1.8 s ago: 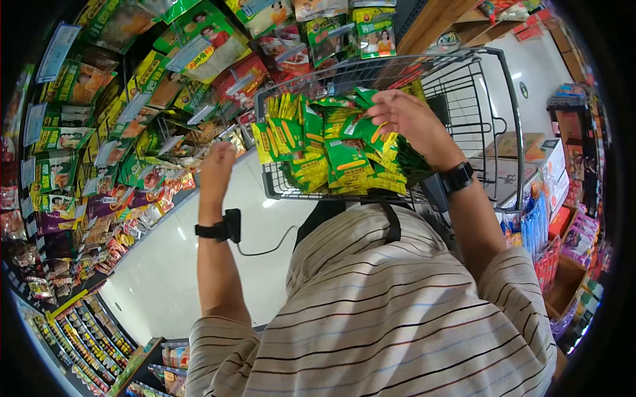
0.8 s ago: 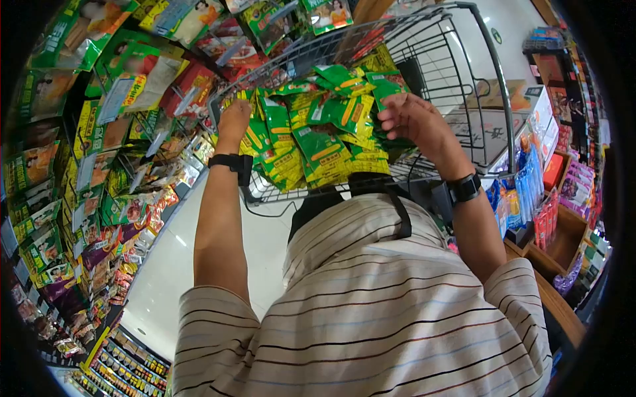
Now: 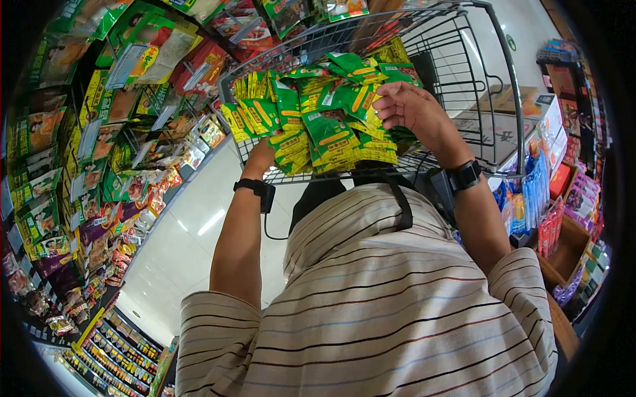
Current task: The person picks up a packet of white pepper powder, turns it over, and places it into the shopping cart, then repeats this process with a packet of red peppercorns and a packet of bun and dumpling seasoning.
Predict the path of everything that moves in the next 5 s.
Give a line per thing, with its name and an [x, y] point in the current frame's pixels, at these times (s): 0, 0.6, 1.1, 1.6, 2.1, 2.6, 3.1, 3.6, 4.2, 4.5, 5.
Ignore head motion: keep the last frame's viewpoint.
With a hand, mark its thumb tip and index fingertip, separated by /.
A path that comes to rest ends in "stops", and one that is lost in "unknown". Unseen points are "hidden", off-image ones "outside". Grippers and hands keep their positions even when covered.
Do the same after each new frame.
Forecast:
white pepper powder packet: hidden hidden hidden hidden hidden hidden [285, 145] [288, 113] [274, 58] [262, 49] [263, 46]
left hand: [271, 147]/[269, 140] [278, 148]/[276, 154] [280, 143]/[279, 148] [283, 143]/[285, 139] [296, 140]/[296, 133] [301, 135]/[304, 135] [290, 149]/[294, 148] [230, 148]/[248, 122] [236, 101]/[249, 83] [226, 93]/[238, 76] [243, 98]/[245, 74]
right hand: [397, 88]/[382, 92] [394, 94]/[380, 98] [396, 96]/[384, 103] [400, 102]/[388, 107] [399, 104]/[389, 109] [395, 105]/[384, 110] [390, 104]/[380, 108] [324, 124]/[317, 114] outside/[300, 25] [327, 43]/[296, 38] [316, 56]/[293, 50]

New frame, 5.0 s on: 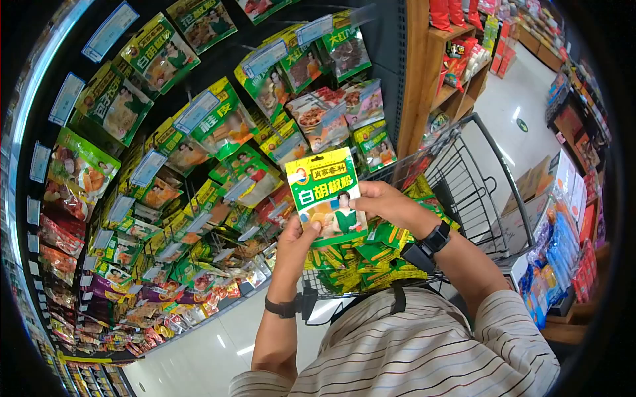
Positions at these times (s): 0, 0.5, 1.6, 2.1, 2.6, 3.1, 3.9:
white pepper powder packet: [327, 198] [316, 206] [324, 232] [369, 244] [359, 259] [267, 281] [242, 282]
left hand: [317, 223]/[318, 211] [308, 229]/[309, 220] [308, 262]/[311, 260] [348, 277]/[351, 275] [350, 291]/[346, 278] [266, 310]/[267, 296] [236, 300]/[240, 292]
right hand: [350, 203]/[340, 200] [339, 220]/[327, 211] [351, 244]/[335, 232] [399, 257]/[383, 244] [393, 271]/[376, 258] [298, 292]/[289, 283] [263, 304]/[259, 293]

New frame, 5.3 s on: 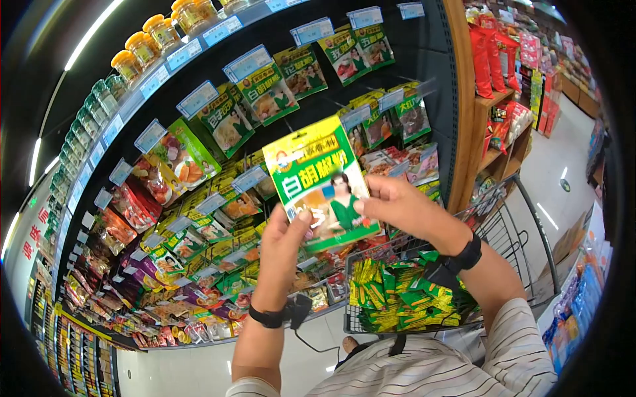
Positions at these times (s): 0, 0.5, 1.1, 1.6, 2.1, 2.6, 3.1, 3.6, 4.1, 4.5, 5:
white pepper powder packet: [321, 185] [304, 142] [270, 115] [290, 131] [297, 139] [275, 149] [271, 149] [269, 147] [298, 129] [285, 135] [257, 124]
left hand: [307, 212]/[309, 200] [287, 163]/[292, 158] [284, 151]/[294, 134] [276, 155]/[289, 146] [281, 161]/[296, 152] [259, 172]/[274, 162] [257, 172]/[272, 164] [259, 174]/[272, 164] [282, 161]/[277, 145] [259, 135]/[266, 137] [238, 121]/[244, 121]
right hand: [358, 205]/[345, 200] [332, 153]/[325, 154] [295, 174]/[292, 151] [348, 154]/[344, 144] [339, 51]/[344, 51] [305, 139]/[307, 138] [300, 141]/[301, 139] [299, 148]/[302, 143] [302, 129]/[301, 135] [288, 120]/[283, 126] [268, 59]/[267, 54]

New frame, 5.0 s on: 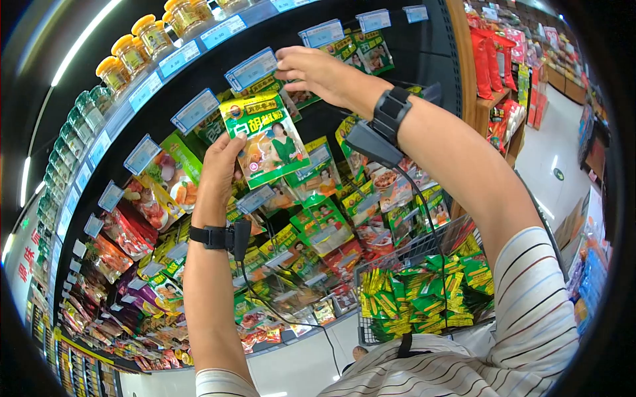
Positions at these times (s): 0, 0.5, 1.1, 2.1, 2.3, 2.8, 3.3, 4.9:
white pepper powder packet: [264, 137] [266, 124] [278, 117] [278, 111] stops
blue hinged price tag holder: [250, 69] [247, 59] [247, 65] [230, 60] hidden hidden hidden hidden
left hand: [243, 135]/[250, 135] [247, 123]/[252, 129] [256, 112]/[261, 114] [239, 117]/[238, 120] [254, 121]/[247, 116] [360, 254]/[357, 245] [387, 315]/[386, 314] [379, 328]/[380, 329]
right hand: [279, 62]/[274, 58] [279, 35]/[271, 41] [287, 38]/[280, 44] [417, 174]/[401, 165] [449, 194]/[432, 192] [474, 243]/[466, 244] [441, 303]/[439, 306] [439, 323]/[439, 324]

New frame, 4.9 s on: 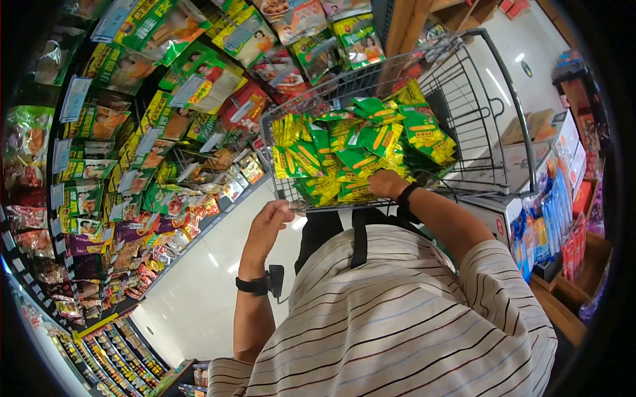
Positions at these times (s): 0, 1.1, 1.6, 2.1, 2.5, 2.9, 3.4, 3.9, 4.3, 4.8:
red peppercorn packet: hidden hidden hidden hidden hidden [341, 178] [314, 150] [277, 139] [274, 135] [278, 125]

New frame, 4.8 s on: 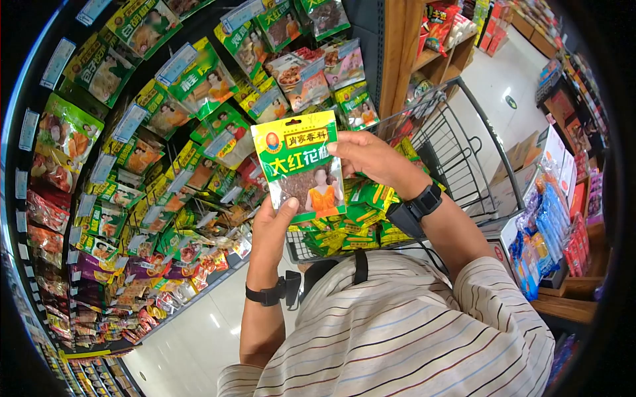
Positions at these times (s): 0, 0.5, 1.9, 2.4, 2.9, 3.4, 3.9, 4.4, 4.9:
red peppercorn packet: [299, 168] [290, 145] [309, 80] [319, 108] [325, 116] [293, 82] [284, 59] [288, 50] [295, 33]
left hand: [293, 198]/[294, 186] [287, 179]/[290, 171] [307, 101]/[297, 85] [318, 127]/[309, 109] [313, 123]/[310, 113] [283, 87]/[284, 82] [280, 62]/[280, 58] [282, 52]/[284, 48] [288, 37]/[287, 35]
right hand: [331, 146]/[315, 148] [321, 158]/[307, 156] [346, 91]/[326, 88] [347, 121]/[332, 121] [351, 125]/[339, 128] [348, 35]/[338, 37] outside outside outside

